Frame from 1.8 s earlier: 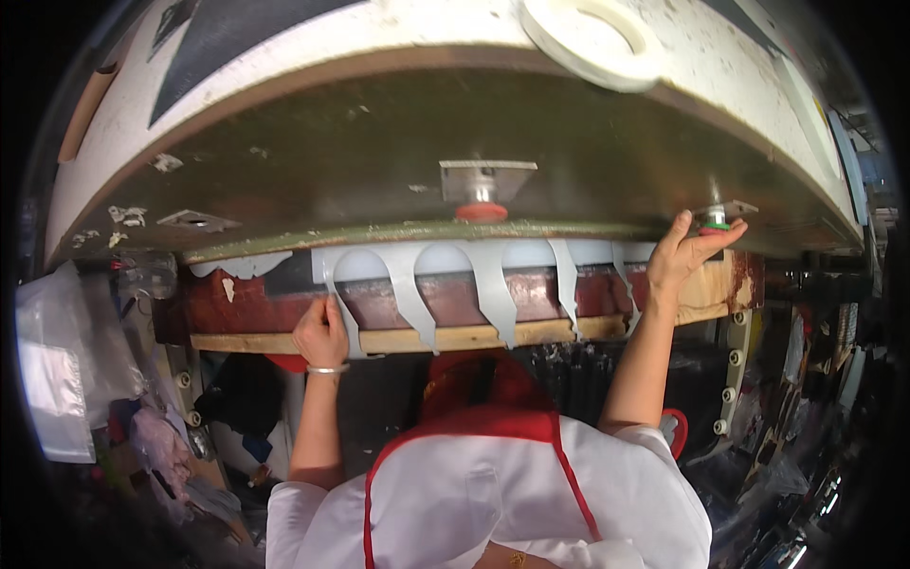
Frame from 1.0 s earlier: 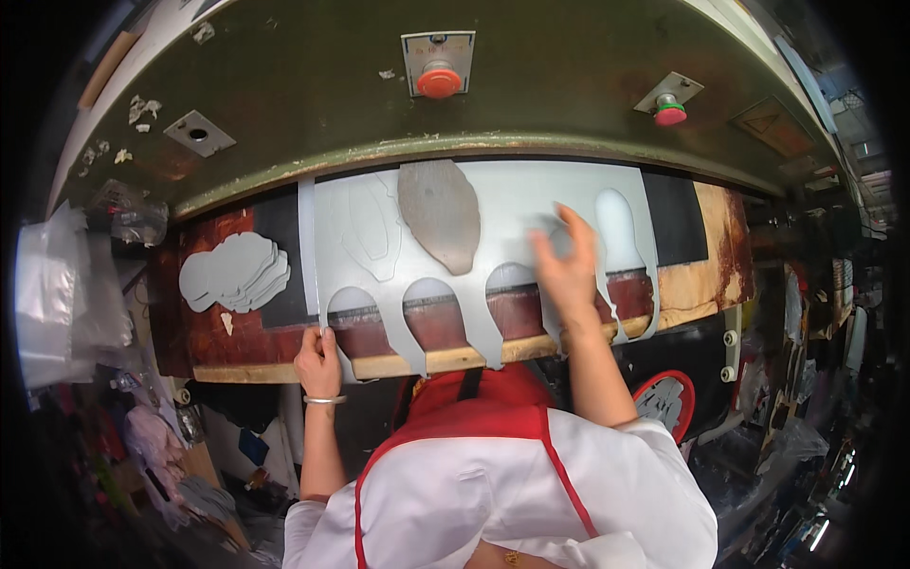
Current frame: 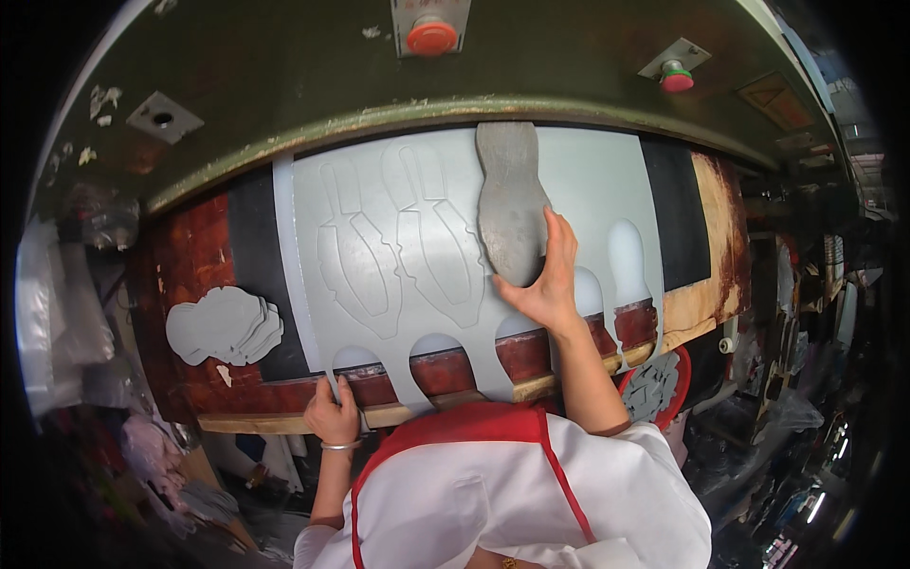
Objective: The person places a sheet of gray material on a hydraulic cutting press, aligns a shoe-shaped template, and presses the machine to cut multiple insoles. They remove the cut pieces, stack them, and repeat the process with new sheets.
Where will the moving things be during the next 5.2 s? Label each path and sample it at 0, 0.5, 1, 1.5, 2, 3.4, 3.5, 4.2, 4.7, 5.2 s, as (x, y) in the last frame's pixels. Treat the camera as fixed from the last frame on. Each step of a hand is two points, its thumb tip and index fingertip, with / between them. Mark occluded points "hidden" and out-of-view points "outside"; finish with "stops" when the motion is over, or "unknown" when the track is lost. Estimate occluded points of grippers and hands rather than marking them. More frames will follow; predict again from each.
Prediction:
shoe-shaped cutting template: (512, 199) (492, 175) (492, 175) (492, 175) (510, 263) hidden hidden (545, 138) (594, 216) (712, 307)
gray sheet with cutouts: (462, 242) (439, 181) (439, 163) (455, 210) (469, 277) (442, 181) (439, 175) (463, 181) (463, 278) (475, 315)
sliding wooden press table with cutting board: (448, 270) (447, 215) (452, 213) (468, 240) (476, 265) (476, 200) (471, 197) (471, 217) (469, 273) (517, 284)
left hand: (340, 379)/(335, 387) (304, 245)/(302, 264) (294, 223)/(291, 247) (311, 310)/(316, 323) (324, 402)/(332, 411) (286, 213)/(291, 231) (282, 204)/(287, 225) (285, 263)/(295, 274) (335, 367)/(324, 360) (338, 442)/(341, 442)
right hand: (501, 278)/(548, 212) (635, 66)/(697, 93) (522, 174)/(533, 199) (518, 229)/(565, 167) (510, 352)/(555, 281) (616, 64)/(687, 84) (610, 78)/(680, 87) (592, 226)/(593, 248) (549, 266)/(603, 226) (685, 332)/(722, 310)

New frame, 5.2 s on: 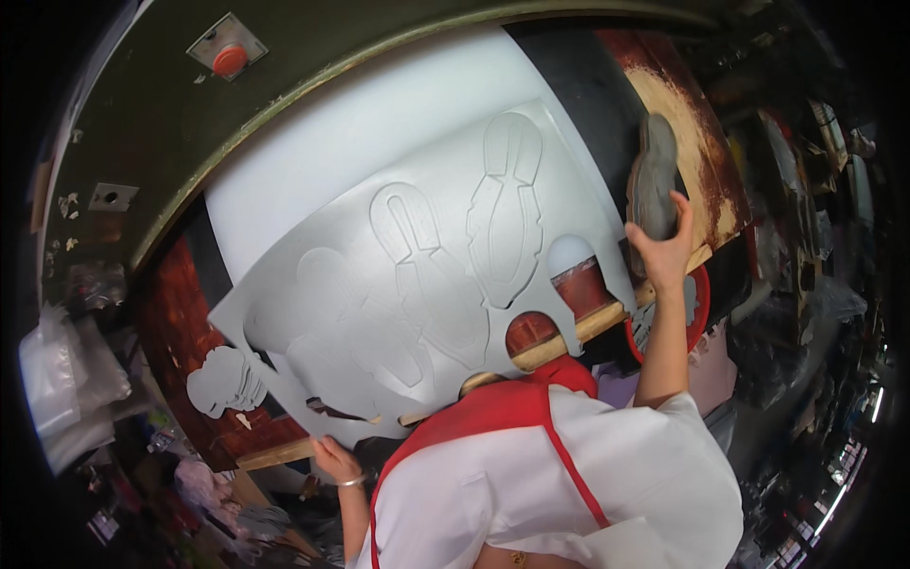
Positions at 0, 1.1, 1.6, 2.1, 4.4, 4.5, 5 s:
shoe-shaped cutting template: (653, 188) (645, 213) stops
gray sheet with cutouts: (419, 277) (443, 271) (444, 271) (432, 289) (383, 305) (375, 308) (383, 308)
bunch of gray cut insoles: (505, 211) (495, 220) (396, 135) (301, 196) (322, 348) (328, 342) (91, 436)
left hand: (321, 434)/(326, 434) (483, 313)/(498, 271) (345, 180)/(345, 180) (332, 278)/(362, 232) (330, 410)/(340, 399) (333, 403)/(338, 392) (97, 461)/(90, 463)
right hand: (632, 226)/(669, 190) (546, 303)/(517, 295) (551, 311)/(550, 267) (497, 365)/(494, 361) (386, 390)/(390, 391) (385, 392)/(392, 394) (468, 326)/(465, 325)

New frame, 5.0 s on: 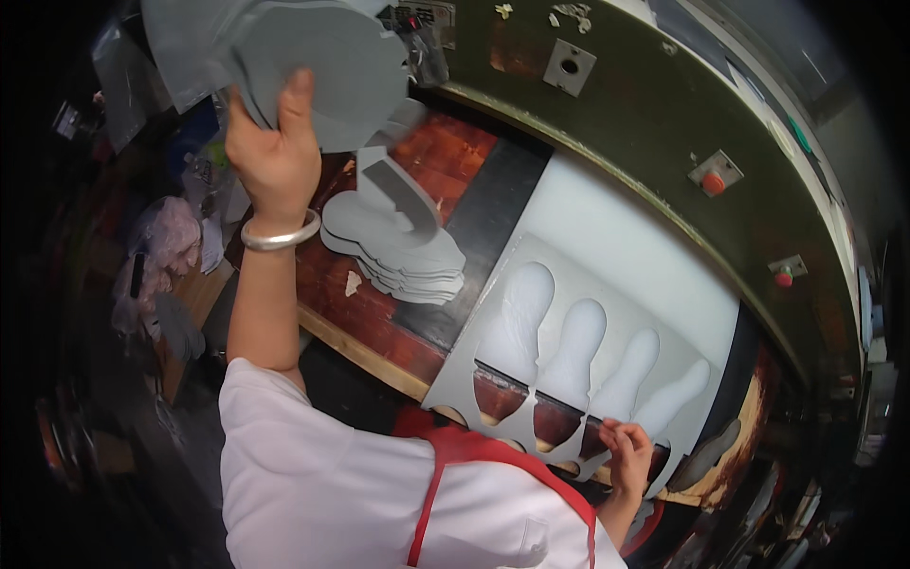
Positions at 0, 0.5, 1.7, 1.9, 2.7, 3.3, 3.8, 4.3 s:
gray sheet with cutouts: (576, 370) (573, 358) (628, 389) (584, 489) (291, 534) (290, 539) (240, 535) (219, 536)
bunch of gray cut insoles: (320, 71) (390, 229) hidden hidden hidden hidden hidden hidden
left hand: (299, 82)/(281, 64) (410, 257)/(428, 231) (526, 516)/(541, 514) outside outside outside outside outside
right hand: (616, 431)/(615, 429) (650, 438)/(648, 437) (567, 549)/(578, 529) outside outside (168, 539)/(172, 540) (182, 500)/(184, 505) (166, 517)/(168, 520)

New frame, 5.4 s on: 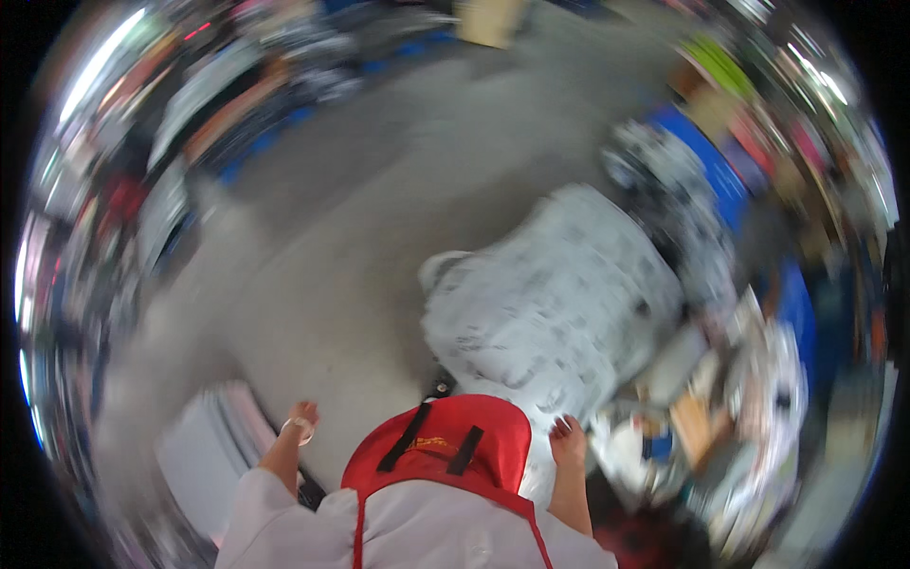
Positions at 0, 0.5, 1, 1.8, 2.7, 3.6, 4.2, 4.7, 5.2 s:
full gray sheet: (199, 462) (199, 462) (226, 464) (211, 469) (197, 520) outside hidden hidden outside
left hand: (315, 411)/(317, 412) (327, 487)/(331, 484) (290, 505)/(293, 505) (257, 494)/(263, 495) outside outside unknown
right hand: (569, 418)/(563, 416) (448, 346)/(450, 347) (330, 418)/(343, 410) (302, 419)/(311, 414) (235, 376)/(238, 376) outside outside outside outside

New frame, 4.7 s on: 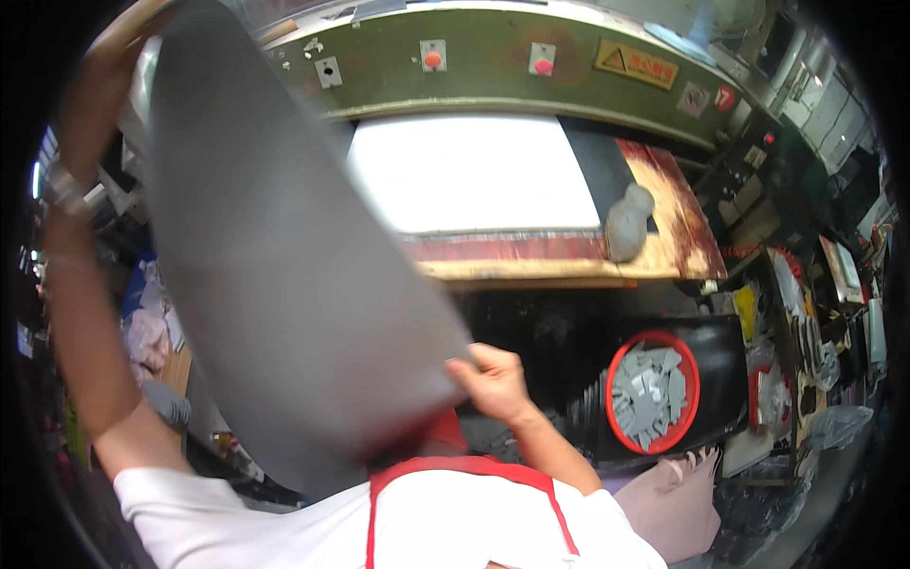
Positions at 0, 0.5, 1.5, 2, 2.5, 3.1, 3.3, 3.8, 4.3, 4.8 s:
shoe-shaped cutting template: (628, 223) (628, 223) (628, 223) (635, 235) (646, 214) (391, 176) (378, 180) (390, 160) stops
full gray sheet: (284, 270) (455, 246) (458, 226) (460, 200) (459, 201) (470, 193) (467, 197) (461, 173) stops
sliding wooden press table with cutting board: (476, 199) (476, 199) (476, 199) (476, 199) (476, 199) (476, 199) (476, 199) (432, 187) (432, 178) (434, 209)
left hand: (208, 4)/outside (323, 276)/(306, 285) (329, 226)/(316, 220) (343, 222)/(329, 220) (357, 219)/(343, 213) (354, 225)/(346, 211) (355, 225)/(346, 210) (354, 195)/(348, 189) (364, 172)/(363, 173) (363, 195)/(362, 198)
right hand: (455, 366)/(457, 371) (595, 313)/(595, 319) (593, 196)/(604, 199) (628, 249)/(656, 241) (632, 237)/(660, 214) (386, 202)/(399, 162) (364, 215)/(373, 173) (528, 91)/(563, 91) (546, 90)/(586, 86) (496, 181)/(497, 184)

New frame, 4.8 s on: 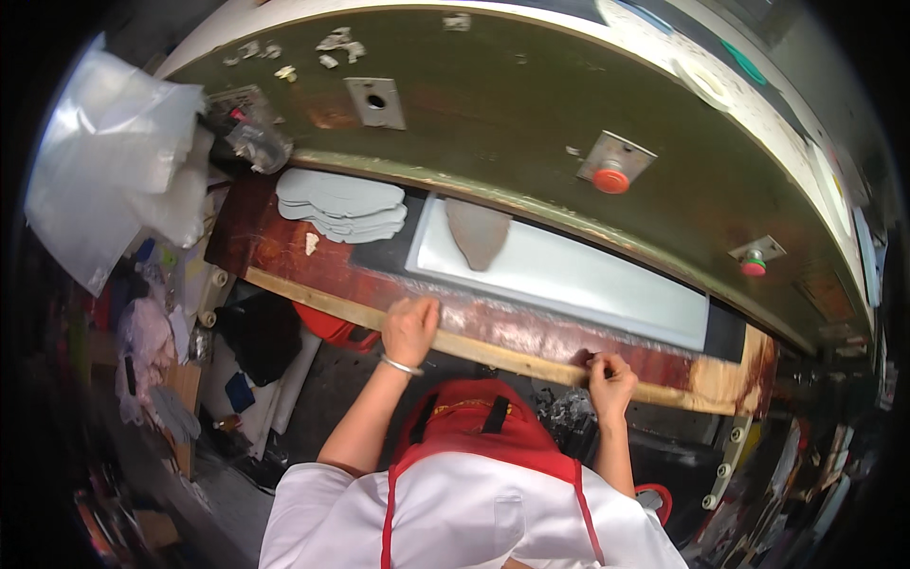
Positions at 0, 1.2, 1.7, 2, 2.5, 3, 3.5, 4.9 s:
shoe-shaped cutting template: (478, 230) (478, 230) (484, 230) (488, 229) (494, 229) (494, 276) (574, 295) (541, 304)
sliding wooden press table with cutting board: (512, 306) (512, 337) (533, 300) (555, 268) (542, 294) (513, 332) (506, 341) (511, 324)
left hand: (434, 305)/(432, 307) (417, 375)/(415, 373) (413, 246)/(409, 244) (409, 224)/(399, 227) (396, 306)/(389, 308) (383, 393)/(383, 395) (394, 405)/(391, 405) (374, 373)/(365, 374)
right hand: (598, 349)/(597, 350) (597, 300)/(656, 275) (691, 227)/(740, 259) (581, 286)/(594, 278) (515, 284)/(547, 250) (495, 351)/(536, 306) (555, 358)/(613, 319) (552, 366)/(586, 351)

